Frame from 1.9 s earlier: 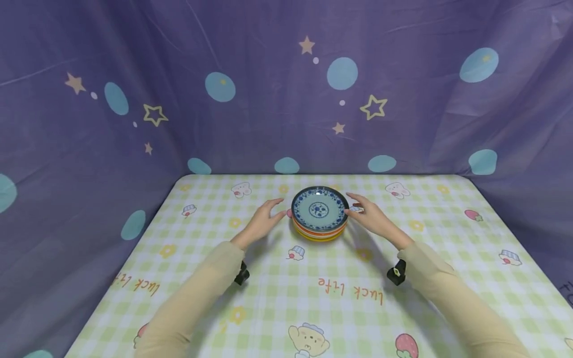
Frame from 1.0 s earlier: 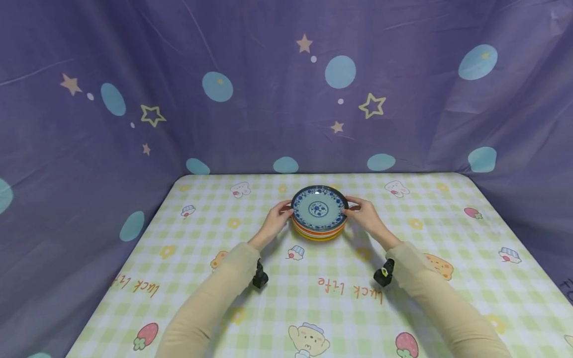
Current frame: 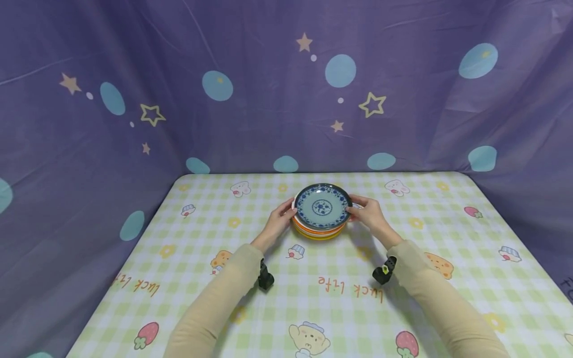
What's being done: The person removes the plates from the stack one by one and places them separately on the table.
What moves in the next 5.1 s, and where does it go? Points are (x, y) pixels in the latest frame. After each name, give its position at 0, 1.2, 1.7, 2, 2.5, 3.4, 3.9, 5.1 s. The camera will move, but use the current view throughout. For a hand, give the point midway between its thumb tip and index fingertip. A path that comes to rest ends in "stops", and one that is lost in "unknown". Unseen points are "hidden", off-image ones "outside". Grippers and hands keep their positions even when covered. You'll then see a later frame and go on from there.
blue patterned plate: (323, 206) (341, 202) (359, 200) (370, 200) (380, 205) (384, 218) (384, 222) (385, 223)
right hand: (342, 202) (361, 197) (380, 196) (391, 198) (400, 203) (404, 214) (402, 216) (400, 210)

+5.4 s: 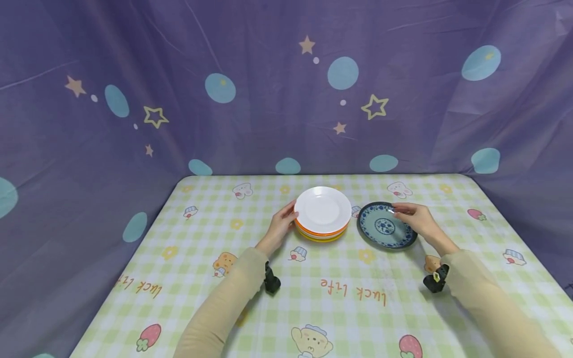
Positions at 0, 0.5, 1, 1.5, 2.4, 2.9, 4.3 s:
plain white plate: (323, 210) (323, 210) (323, 210) (323, 210) (323, 209) (324, 209) (337, 209)
right hand: (387, 208) (364, 205) (351, 204) (345, 204) (341, 205) (342, 206) (357, 203)

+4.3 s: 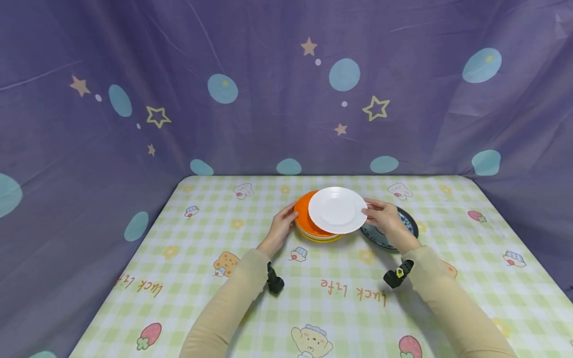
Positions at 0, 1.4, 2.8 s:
plain white plate: (338, 210) (384, 208) (424, 213)
right hand: (358, 204) (403, 204) (446, 213)

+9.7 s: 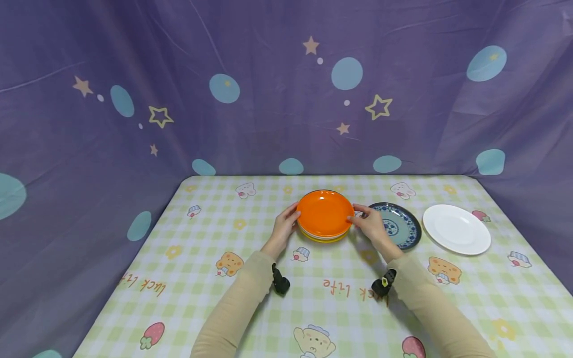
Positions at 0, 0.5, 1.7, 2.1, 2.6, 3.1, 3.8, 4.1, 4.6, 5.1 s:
orange plate: (325, 214) (326, 214) (329, 214) (330, 215) (336, 217) (344, 222) (360, 233) (366, 238) (376, 250) (387, 266)
right hand: (344, 211) (345, 212) (349, 213) (350, 213) (356, 214) (363, 216) (379, 224) (386, 228) (395, 236) (404, 250)

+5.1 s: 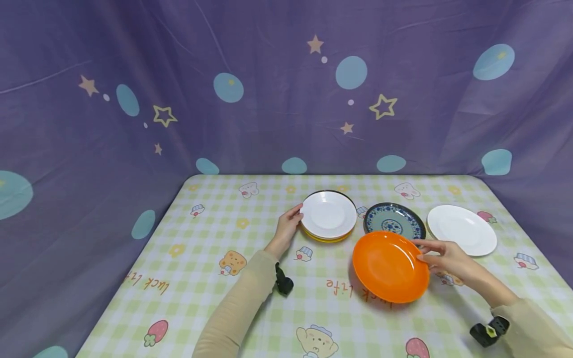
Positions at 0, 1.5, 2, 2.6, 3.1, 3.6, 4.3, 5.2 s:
orange plate: (390, 266) (413, 294) stops
right hand: (408, 250) (423, 267) (423, 268) (423, 268) (422, 263) (409, 245) (373, 224) (351, 211)

